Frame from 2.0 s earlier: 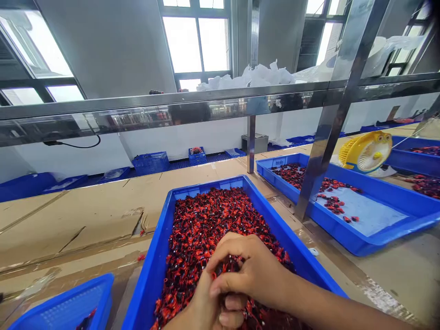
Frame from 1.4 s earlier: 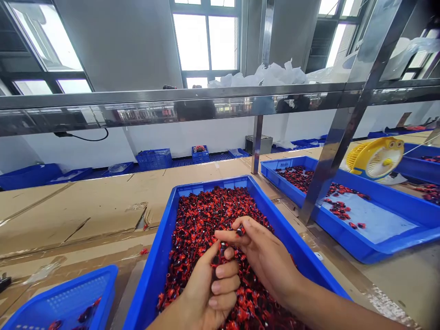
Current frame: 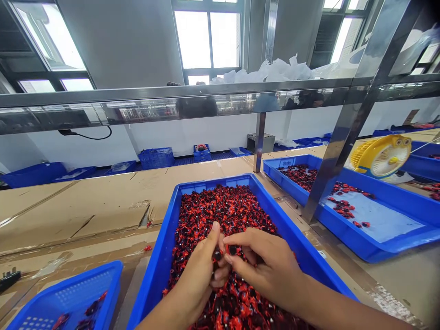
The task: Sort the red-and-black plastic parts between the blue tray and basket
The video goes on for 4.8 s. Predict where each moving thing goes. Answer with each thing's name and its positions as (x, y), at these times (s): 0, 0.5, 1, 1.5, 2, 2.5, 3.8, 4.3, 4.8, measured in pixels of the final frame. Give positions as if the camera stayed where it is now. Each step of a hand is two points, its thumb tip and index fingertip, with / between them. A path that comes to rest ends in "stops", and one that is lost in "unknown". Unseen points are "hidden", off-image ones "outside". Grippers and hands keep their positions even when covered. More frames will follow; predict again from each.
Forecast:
handful of red-and-black plastic parts: (218, 259) (221, 271) (222, 260) (215, 253) (215, 252) (222, 261) hidden hidden hidden
handful of red-and-black plastic parts: hidden hidden hidden hidden hidden hidden hidden (244, 234) (257, 259)
left hand: (219, 224)/(226, 252) (227, 234)/(230, 261) (227, 242)/(232, 238) (212, 231)/(221, 233) (201, 229)/(210, 237) (208, 226)/(223, 242) unknown
right hand: (231, 257)/(224, 245) (221, 276)/(217, 263) (240, 220)/(236, 230) (233, 255)/(231, 254) (234, 232)/(234, 243) (239, 229)/(231, 221) outside/(222, 328) (235, 240)/(232, 227) (251, 226)/(254, 219)

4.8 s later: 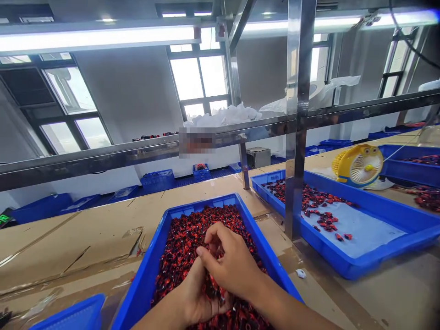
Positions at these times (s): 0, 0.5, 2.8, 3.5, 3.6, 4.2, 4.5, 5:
handful of red-and-black plastic parts: (214, 282) (209, 283) hidden (191, 274) (193, 278) (197, 277) (196, 275) (194, 273)
right hand: (205, 250)/(207, 244) (211, 249)/(203, 239) (196, 267)/(194, 264) (197, 271)/(195, 264) (196, 270)/(194, 264) (208, 245)/(208, 251) (201, 254)/(201, 250) (203, 248)/(206, 244)

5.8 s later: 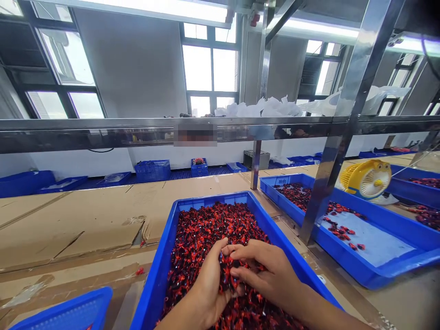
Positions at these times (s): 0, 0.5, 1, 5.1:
handful of red-and-black plastic parts: (228, 274) (224, 266) stops
left hand: (228, 238)/(241, 248) (223, 235)/(235, 242) (225, 231)/(239, 239) (221, 240)/(228, 251)
right hand: (234, 272)/(233, 262) (238, 246)/(239, 249) (248, 253)/(242, 248) (224, 290)/(212, 255)

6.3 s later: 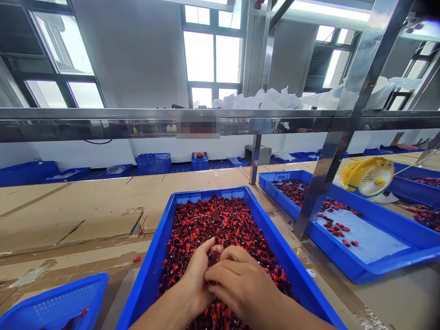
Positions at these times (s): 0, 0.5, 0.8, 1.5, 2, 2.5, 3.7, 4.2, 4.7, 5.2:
handful of red-and-black plastic parts: (214, 261) (218, 269) (219, 272) (217, 268) (219, 269) (215, 261) (220, 269) stops
red-and-black plastic part: hidden (224, 256) (233, 237) (247, 235) hidden hidden hidden hidden hidden hidden
left hand: (217, 240)/(218, 254) (222, 236)/(225, 253) (227, 239)/(229, 259) (226, 237)/(227, 257) (226, 238)/(230, 258) (218, 237)/(220, 246) (222, 233)/(229, 254) (219, 228)/(231, 258) (221, 234)/(233, 255) (218, 235)/(233, 233)
right hand: (209, 288)/(204, 283) (230, 264)/(225, 255) (237, 237)/(235, 226) (248, 242)/(240, 219) (249, 253)/(245, 233) (239, 255)/(228, 264) (232, 270)/(228, 262) (235, 265)/(229, 257) (238, 235)/(238, 248) (222, 262)/(217, 260)

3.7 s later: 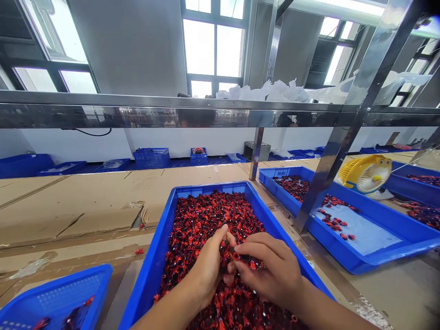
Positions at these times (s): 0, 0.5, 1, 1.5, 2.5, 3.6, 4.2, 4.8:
red-and-black plastic part: hidden hidden hidden hidden hidden (320, 242) (197, 264) outside
left hand: (227, 225)/(235, 245) (224, 220)/(236, 249) (225, 226)/(237, 246) (222, 227)/(237, 226) (225, 225)/(242, 249) (229, 218)/(253, 246) unknown
right hand: (239, 260)/(236, 253) (241, 255)/(237, 248) (244, 227)/(243, 239) (228, 253)/(222, 251) (227, 259)/(223, 241) (309, 223)/(296, 238) (199, 256)/(198, 260) outside

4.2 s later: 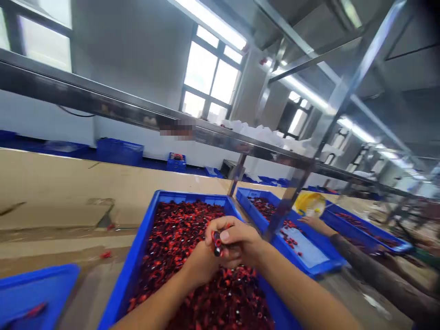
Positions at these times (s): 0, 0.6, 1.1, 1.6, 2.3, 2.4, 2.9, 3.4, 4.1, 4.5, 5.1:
handful of red-and-black plastic parts: hidden hidden (210, 247) (216, 246) (216, 250) (215, 250) (219, 242) (220, 243) (218, 241) (219, 227) (219, 235)
red-and-black plastic part: (217, 243) outside hidden hidden hidden hidden hidden hidden hidden hidden hidden
right hand: (222, 236)/(215, 242) outside (212, 251)/(209, 237) (211, 247)/(211, 237) (235, 224)/(235, 221) (235, 224)/(236, 221) (235, 228)/(236, 221) (235, 225)/(236, 220) (225, 236)/(223, 227) (234, 225)/(234, 220) (229, 226)/(223, 233)

